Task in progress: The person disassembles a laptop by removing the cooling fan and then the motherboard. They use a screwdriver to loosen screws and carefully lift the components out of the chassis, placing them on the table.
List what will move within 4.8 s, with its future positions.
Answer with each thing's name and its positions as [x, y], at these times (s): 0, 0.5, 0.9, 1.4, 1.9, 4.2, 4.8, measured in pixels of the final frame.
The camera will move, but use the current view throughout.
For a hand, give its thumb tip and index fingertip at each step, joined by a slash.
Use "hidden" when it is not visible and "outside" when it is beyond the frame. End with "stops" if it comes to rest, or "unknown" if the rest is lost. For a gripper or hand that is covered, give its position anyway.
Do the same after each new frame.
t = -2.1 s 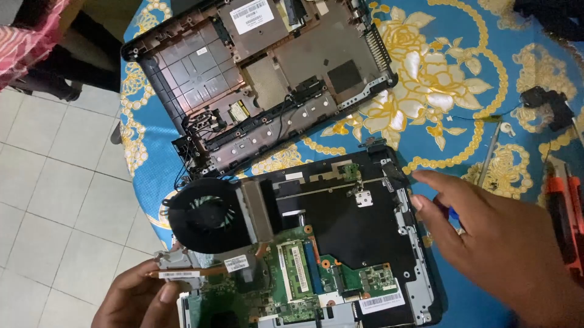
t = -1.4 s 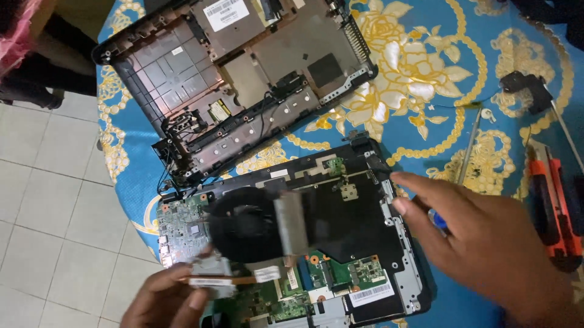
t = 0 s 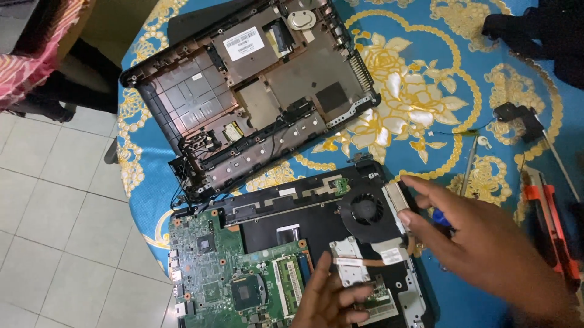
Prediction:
black cooling fan with copper heatsink: [372, 221] [361, 209] [362, 213] [365, 221] [361, 217] [391, 214] [389, 233]
blue-handled screwdriver: [441, 218] [431, 214] [440, 218] [444, 223] [429, 223] [476, 210] [476, 213]
left hand: [331, 297]/[324, 258] [316, 289]/[313, 247] [311, 283]/[304, 245] [289, 269]/[309, 245] [335, 255]/[332, 252] [164, 222]/[190, 203] [331, 243]/[350, 216]
right hand: [406, 218]/[402, 178] [394, 222]/[397, 165] [398, 232]/[399, 168] [398, 237]/[406, 181] [394, 230]/[396, 169] [432, 207]/[428, 170] [436, 214]/[426, 176]

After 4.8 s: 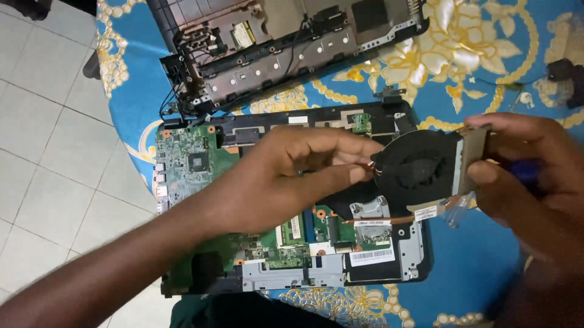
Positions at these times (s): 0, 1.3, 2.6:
black cooling fan with copper heatsink: [420, 178] [429, 201] [426, 210]
blue-handled screwdriver: [524, 170] [514, 155] [483, 158]
left hand: [359, 174]/[385, 148] [366, 217]/[370, 214] [384, 230]/[395, 163]
right hand: [473, 167]/[470, 124] [473, 147]/[449, 128] [448, 153]/[420, 146]

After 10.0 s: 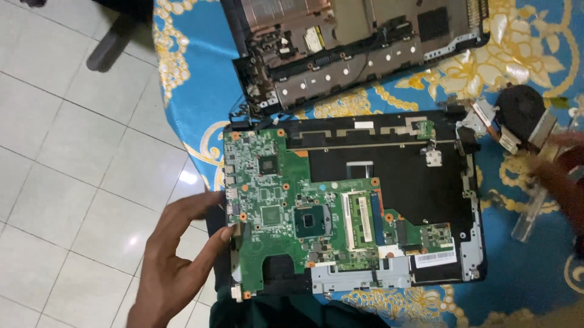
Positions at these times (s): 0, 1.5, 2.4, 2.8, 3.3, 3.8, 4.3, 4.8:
laptop chassis with green motherboard: [354, 208] [388, 216] [383, 222] [383, 222] [387, 222] [377, 215] [367, 210] [363, 204]
laptop bottom case with copper-coloured interior: [351, 36] [351, 36] [351, 36] outside outside outside [361, 4] [361, 7]
blue-handled screwdriver: hidden hidden hidden [520, 14] [502, 15] [500, 30] [501, 45] [501, 56]
left hand: [228, 230]/[221, 195] outside/[237, 7] [222, 89]/[215, 61] [224, 94]/[228, 68] [225, 90]/[234, 73] [214, 83]/[235, 69] [219, 88]/[233, 72] [218, 87]/[231, 70]
right hand: [521, 172]/[537, 151] [386, 254]/[393, 211] unknown

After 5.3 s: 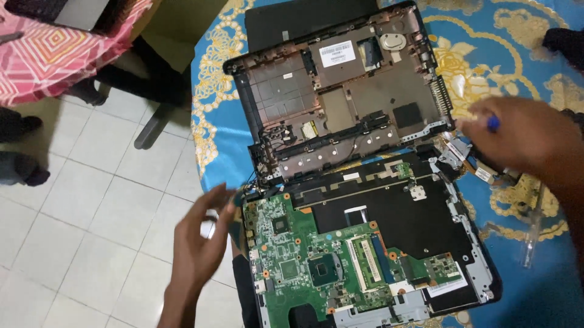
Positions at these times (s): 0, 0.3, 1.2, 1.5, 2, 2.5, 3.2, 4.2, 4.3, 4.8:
laptop chassis with green motherboard: [363, 248] [361, 245] [356, 243] [358, 242] [359, 242] [364, 245] [365, 235] stops
blue-handled screwdriver: [493, 122] [546, 274] [519, 290] [521, 290] [523, 285] [532, 285] [379, 46] [392, 40] stops
left hand: [231, 206]/[227, 183] [234, 217]/[233, 196] [237, 212]/[238, 194] [238, 214]/[238, 195] [240, 218]/[240, 196] [238, 212]/[243, 196] [233, 167]/[240, 159] stops
right hand: [456, 128]/[469, 114] [487, 263]/[495, 245] [483, 284]/[477, 267] [482, 281]/[481, 264] [484, 275]/[481, 263] [492, 271]/[490, 256] [364, 52]/[374, 58] [370, 48]/[383, 41] [365, 50]/[383, 41] [369, 47]/[388, 52]

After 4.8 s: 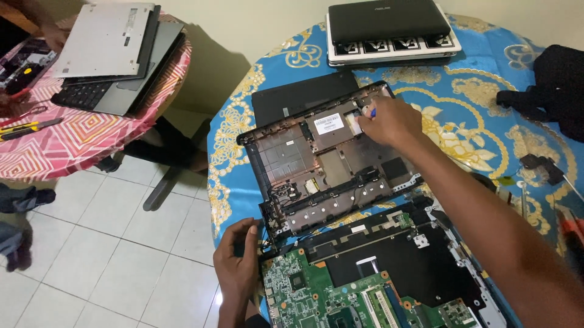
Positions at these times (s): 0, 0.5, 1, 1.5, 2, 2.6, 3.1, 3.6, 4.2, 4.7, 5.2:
blue-handled screwdriver: [372, 113] [370, 114] [371, 115] [377, 107] [375, 92] [373, 92] [374, 93] [374, 94] [373, 94] [375, 86] [373, 83]
left hand: [252, 230]/[254, 221] [253, 230]/[255, 221] [252, 230]/[254, 222] [253, 229]/[255, 222] [252, 228]/[254, 221] [252, 229]/[254, 222] [253, 228]/[254, 221] [255, 229]/[256, 221] [275, 194]/[273, 185] [319, 116]/[312, 99] [311, 119]/[306, 107]
right hand: [356, 118]/[372, 120] [355, 115]/[371, 117] [355, 118]/[372, 116] [355, 113]/[371, 119] [360, 99]/[362, 108] [357, 94]/[362, 103] [360, 99]/[361, 107] [360, 99]/[360, 104] [362, 99]/[359, 101] [363, 97]/[364, 95] [357, 97]/[362, 97]

